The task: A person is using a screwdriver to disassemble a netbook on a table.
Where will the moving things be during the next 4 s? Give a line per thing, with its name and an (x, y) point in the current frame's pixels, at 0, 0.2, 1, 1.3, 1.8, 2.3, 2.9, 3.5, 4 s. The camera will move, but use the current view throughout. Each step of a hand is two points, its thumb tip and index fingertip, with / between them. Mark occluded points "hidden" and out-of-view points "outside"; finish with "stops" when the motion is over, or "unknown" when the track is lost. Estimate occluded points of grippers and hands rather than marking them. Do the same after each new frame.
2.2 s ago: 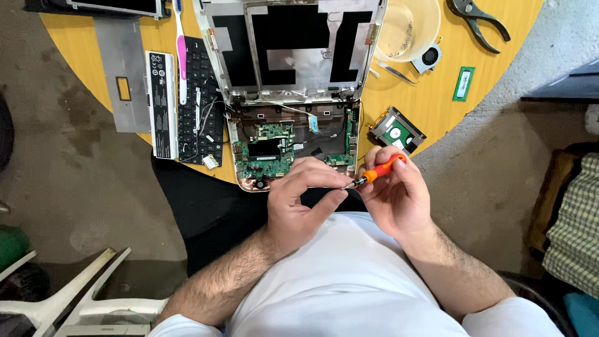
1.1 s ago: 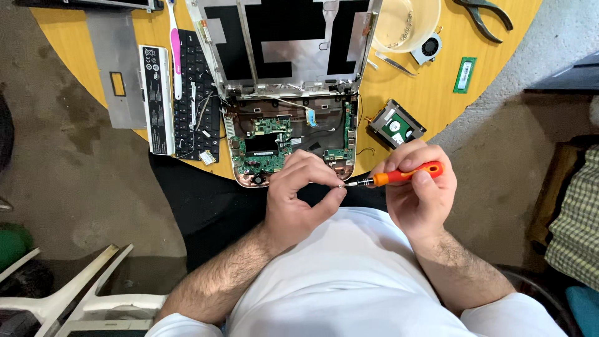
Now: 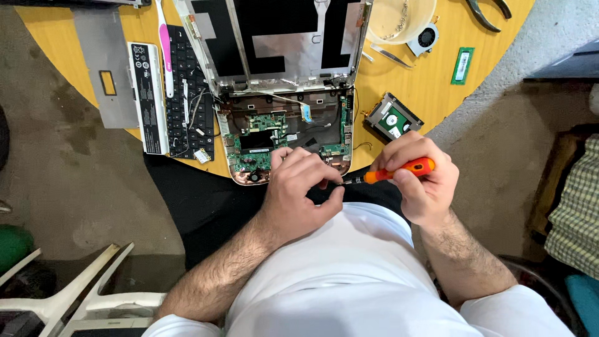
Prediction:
orange-handled screwdriver: (388, 173) (395, 169) (353, 175) (347, 174) (344, 172) (341, 170) (336, 168) (340, 166) (342, 168)
left hand: (343, 185)/(340, 185) (342, 188)/(339, 177) (321, 158)/(323, 133) (322, 161)/(325, 133) (324, 158)/(325, 133) (326, 150)/(325, 140) (325, 152)/(323, 148) stops
right hand: (392, 170)/(389, 170) (406, 165)/(398, 164) (351, 179)/(351, 173) (346, 178)/(345, 171) (343, 177)/(342, 169) (340, 172)/(340, 167) (339, 171)/(342, 170) (344, 172)/(344, 167) (346, 175)/(342, 167)

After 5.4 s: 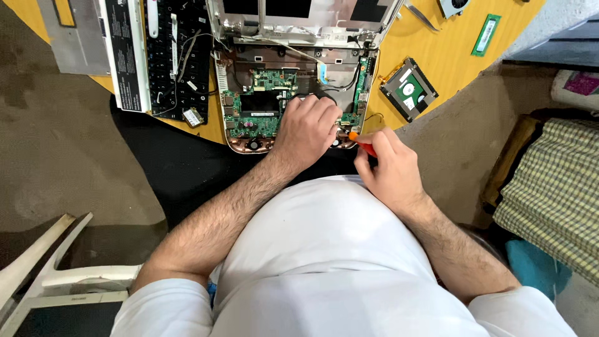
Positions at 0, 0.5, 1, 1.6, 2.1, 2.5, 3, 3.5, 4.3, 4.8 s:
orange-handled screwdriver: (359, 141) (359, 140) (358, 139) (358, 139) (358, 140) (348, 134) (345, 135) stops
left hand: (334, 125)/(334, 116) (338, 122)/(339, 115) (335, 124)/(339, 115) (337, 120)/(337, 115) (336, 121)/(336, 117) (337, 117)/(334, 118) (341, 121)/(333, 119) (339, 121)/(340, 114) (337, 127)/(339, 114) (349, 130)/(357, 104)
right hand: (364, 149)/(359, 142) (364, 147)/(358, 140) (362, 147)/(358, 140) (363, 147)/(358, 140) (361, 144)/(359, 138) (349, 141)/(357, 132) (351, 141)/(360, 147) (347, 146)/(356, 140) (350, 141)/(360, 136) (352, 143)/(360, 139)

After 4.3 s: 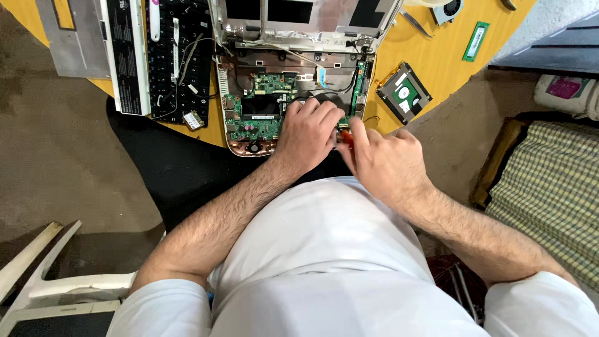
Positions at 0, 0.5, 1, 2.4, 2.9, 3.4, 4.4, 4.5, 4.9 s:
left hand: (336, 129)/(338, 116) (347, 132)/(356, 106) (355, 134)/(365, 101) (342, 132)/(361, 100) (349, 131)/(367, 102) (347, 137)/(359, 96) (341, 130)/(349, 89) (341, 130)/(350, 91) (345, 132)/(341, 88)
right hand: (350, 142)/(359, 137) (351, 144)/(360, 140) (352, 144)/(358, 144) (351, 143)/(356, 144) (359, 139)/(360, 138) (349, 149)/(352, 150) (351, 145)/(353, 145) (353, 146)/(352, 147) (346, 144)/(356, 143)

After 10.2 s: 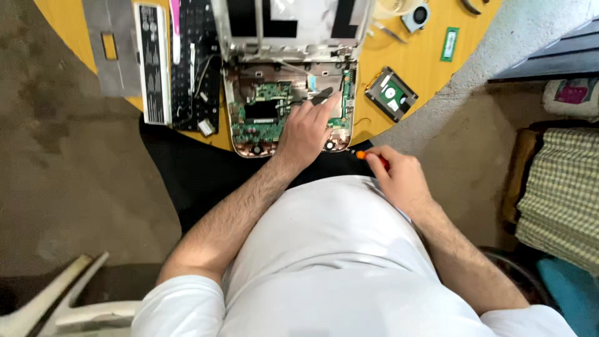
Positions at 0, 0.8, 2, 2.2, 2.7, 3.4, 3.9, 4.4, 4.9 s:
orange-handled screwdriver: (369, 157) (376, 141) (369, 126) (377, 127) (380, 133) (353, 144) (354, 140) stops
left hand: (330, 130)/(340, 92) (279, 148)/(274, 153) (236, 131)/(230, 121) (237, 132)/(232, 122) (233, 136)/(233, 133) (270, 161)/(259, 182) (214, 154)/(228, 167) (267, 156)/(257, 155) (275, 151)/(265, 147)
right hand: (369, 155)/(366, 153) (362, 137)/(357, 127) (364, 125)/(368, 119) (371, 127)/(374, 117) (363, 141)/(367, 128) (351, 148)/(359, 133) (359, 139)/(355, 124) (361, 131)/(356, 121) (359, 128)/(359, 126)

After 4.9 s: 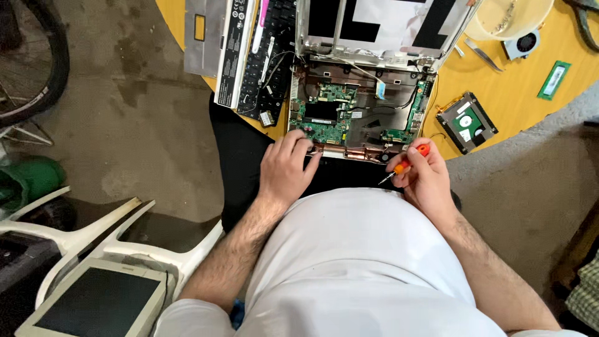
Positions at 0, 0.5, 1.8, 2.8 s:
orange-handled screwdriver: (405, 164) (405, 161) (445, 153) (460, 125)
left hand: (318, 154)/(309, 148) (341, 123)/(342, 93) (365, 145)/(358, 145) (373, 172)/(380, 171)
right hand: (410, 150)/(412, 147) (407, 148)/(410, 140) (417, 154)/(429, 144) (453, 133)/(458, 116)

